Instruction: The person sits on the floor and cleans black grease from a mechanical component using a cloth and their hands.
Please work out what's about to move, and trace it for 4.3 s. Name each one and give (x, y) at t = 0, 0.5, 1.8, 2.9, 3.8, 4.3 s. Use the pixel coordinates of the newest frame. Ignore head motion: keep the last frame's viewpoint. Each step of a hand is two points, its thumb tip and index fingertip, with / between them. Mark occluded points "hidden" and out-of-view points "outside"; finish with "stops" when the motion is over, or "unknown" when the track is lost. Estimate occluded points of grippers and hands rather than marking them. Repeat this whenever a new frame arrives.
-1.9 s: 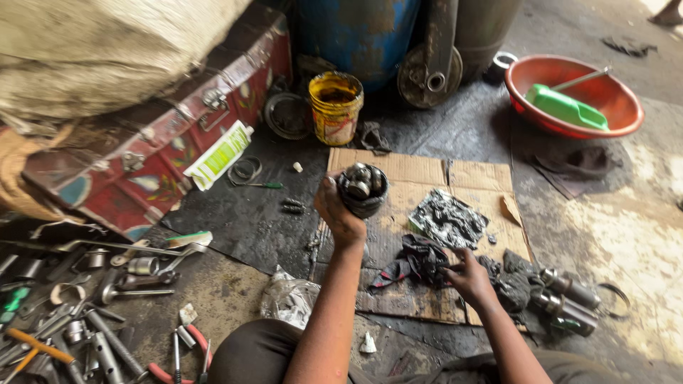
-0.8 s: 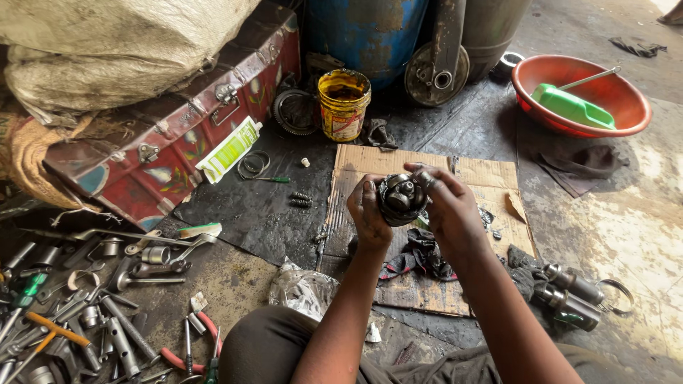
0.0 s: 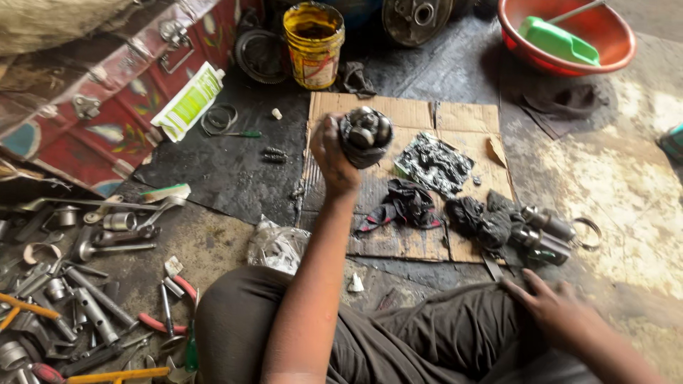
drive axle with black rubber boots: (365, 139) hidden hidden (377, 129) (329, 125) (442, 145)
small metal coil spring: (274, 158) (274, 158) (274, 158) (274, 158) (274, 158) (313, 127)
left hand: (328, 128)/(349, 127) (282, 137)/(309, 131) (304, 130)/(346, 134) (342, 115)/(344, 122) (312, 135)/(316, 144) (286, 146)/(290, 131)
right hand: (583, 341)/(555, 308) (532, 306)/(507, 300) (490, 330)/(489, 301) (443, 350)/(454, 321) (453, 335)/(456, 314) (467, 318)/(467, 303)

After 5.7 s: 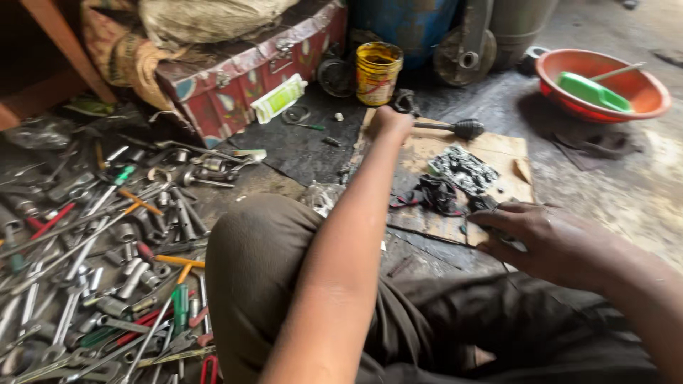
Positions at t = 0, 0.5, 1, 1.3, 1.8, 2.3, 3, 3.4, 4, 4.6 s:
small metal coil spring: hidden (421, 218) (430, 255) (423, 257) (415, 255) (409, 268) (411, 262) (421, 281) hidden hidden
dark cloth with red pattern: (431, 196) (431, 196) (431, 196) (439, 289) (439, 292) (414, 324) (465, 285) (439, 294) (438, 283) (462, 282)
left hand: (406, 121)/(395, 120) (412, 215)/(406, 211) (427, 248)/(427, 239) (427, 241)/(424, 235) (404, 210)/(405, 206) (395, 200)/(396, 196) (411, 202)/(411, 198) (413, 203)/(415, 200) (429, 217)/(430, 214) (450, 254)/(449, 238)
right hand: (484, 252)/(475, 220) (444, 297)/(442, 277) (464, 289)/(466, 282) (446, 293)/(450, 279) (480, 230)/(484, 226) (426, 282)/(427, 259) (541, 220)/(529, 226) (503, 222)/(493, 224) (450, 238)/(446, 220) (471, 219)/(465, 227)

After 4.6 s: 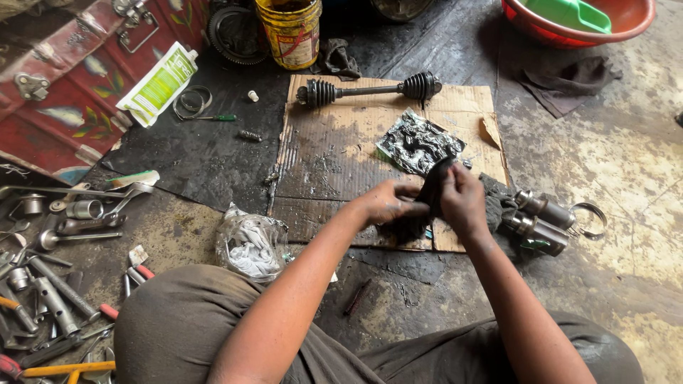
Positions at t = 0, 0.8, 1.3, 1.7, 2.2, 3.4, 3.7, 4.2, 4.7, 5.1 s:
dark cloth with red pattern: (425, 201) (418, 199) (421, 207) (414, 209) (434, 218) (420, 210) (430, 206) (410, 208) (416, 218) (418, 219)
left hand: (428, 208)/(426, 193) (396, 172)/(376, 160) (417, 190)/(421, 176) (422, 186)/(419, 187) (429, 188)/(420, 191) (424, 165)/(433, 180) (412, 170)/(399, 123) (401, 142)/(415, 134) (427, 179)/(419, 184) (427, 177)/(429, 187)
right hand: (445, 171)/(440, 180) (445, 176)/(425, 183) (443, 177)/(437, 185) (433, 185)/(432, 184) (446, 183)/(435, 189) (458, 171)/(446, 168) (467, 169)/(452, 166) (436, 181)/(437, 172) (440, 183)/(440, 173) (451, 185)/(439, 175)

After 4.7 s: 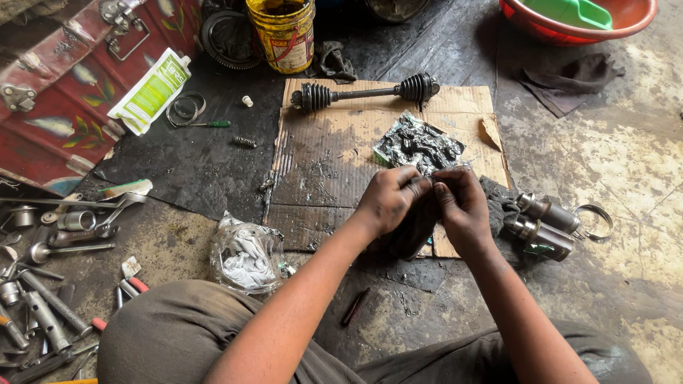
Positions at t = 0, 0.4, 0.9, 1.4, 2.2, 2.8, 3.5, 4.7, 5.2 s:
small metal coil spring: hidden hidden hidden hidden hidden hidden (419, 171) (449, 177) (443, 178)
dark cloth with red pattern: (414, 224) (416, 226) (421, 229) (426, 218) (416, 223) (414, 212) (400, 221) (400, 220) (399, 227)
left hand: (424, 184)/(416, 189) (424, 182)/(426, 192) (433, 186)/(433, 204) (422, 182)/(425, 170) (432, 178)/(429, 170) (418, 173)/(409, 154) (405, 165)/(400, 150) (385, 150)/(379, 137) (387, 186)/(363, 132)
right hand: (437, 188)/(437, 178) (449, 190)/(436, 179) (454, 199)/(449, 194) (462, 187)/(453, 179) (435, 201)/(447, 178) (418, 205)/(425, 202) (413, 218)/(414, 210) (458, 186)/(453, 177) (449, 189)/(449, 177)

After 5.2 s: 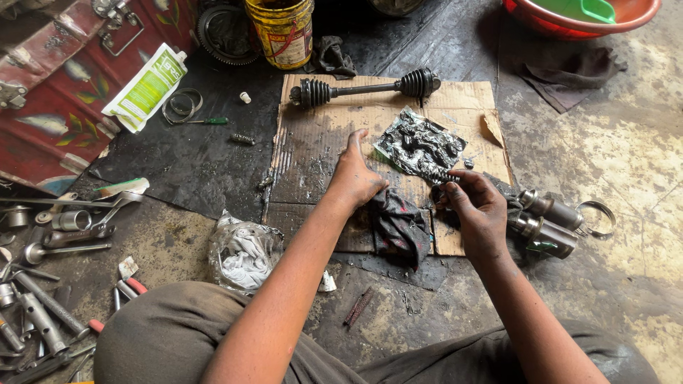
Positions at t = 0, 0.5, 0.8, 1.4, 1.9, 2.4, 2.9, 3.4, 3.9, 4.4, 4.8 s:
small metal coil spring: (444, 176) (447, 175) (449, 175) (452, 182) (441, 188) (440, 189) (435, 186) (433, 190) (433, 188) (437, 187) (439, 185)
dark cloth with red pattern: (399, 225) (400, 216) (401, 214) (403, 224) (404, 233) (406, 235) (406, 235) (404, 234) (404, 236) (405, 238) (405, 242)
left hand: (387, 183)/(362, 128) (379, 179)/(405, 156) (392, 183)/(407, 153) (423, 168)/(428, 166) (423, 180)/(419, 170) (431, 197)/(429, 188) (423, 191)/(426, 183) (425, 190)/(425, 186) (424, 190)/(424, 185) (431, 188)/(432, 185) (426, 188)/(432, 181)
right hand: (451, 187)/(450, 175) (453, 186)/(454, 174) (455, 185)/(455, 172) (443, 188)/(448, 178) (431, 198)/(435, 184) (433, 197)/(437, 183) (438, 195)/(436, 179) (435, 200)/(439, 187) (435, 198)/(438, 188) (436, 197)/(442, 189) (441, 194)/(444, 185)

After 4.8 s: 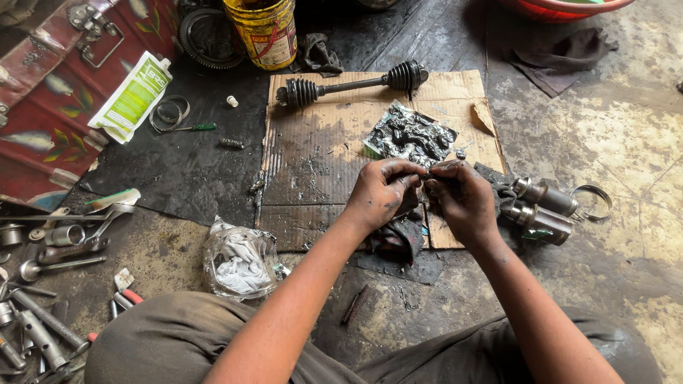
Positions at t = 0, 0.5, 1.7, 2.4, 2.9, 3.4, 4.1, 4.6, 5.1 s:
small metal coil spring: (429, 176) (429, 181) (440, 179) (443, 178) (438, 176) (439, 179) (458, 185) (444, 178) (453, 175)
left hand: (417, 180)/(422, 172) (422, 185)/(423, 182) (434, 189)/(437, 180) (433, 180)/(435, 185) (435, 183)/(438, 174) (407, 194)/(435, 169) (431, 180)/(444, 176) (416, 188)/(438, 170) (433, 175)/(430, 193)
right hand: (432, 185)/(435, 175) (430, 189)/(433, 181) (454, 175)/(447, 177) (458, 176)/(446, 173) (452, 186)/(450, 171) (451, 187)/(446, 175) (473, 173)/(456, 173) (459, 193)/(460, 177) (454, 209)/(459, 191)

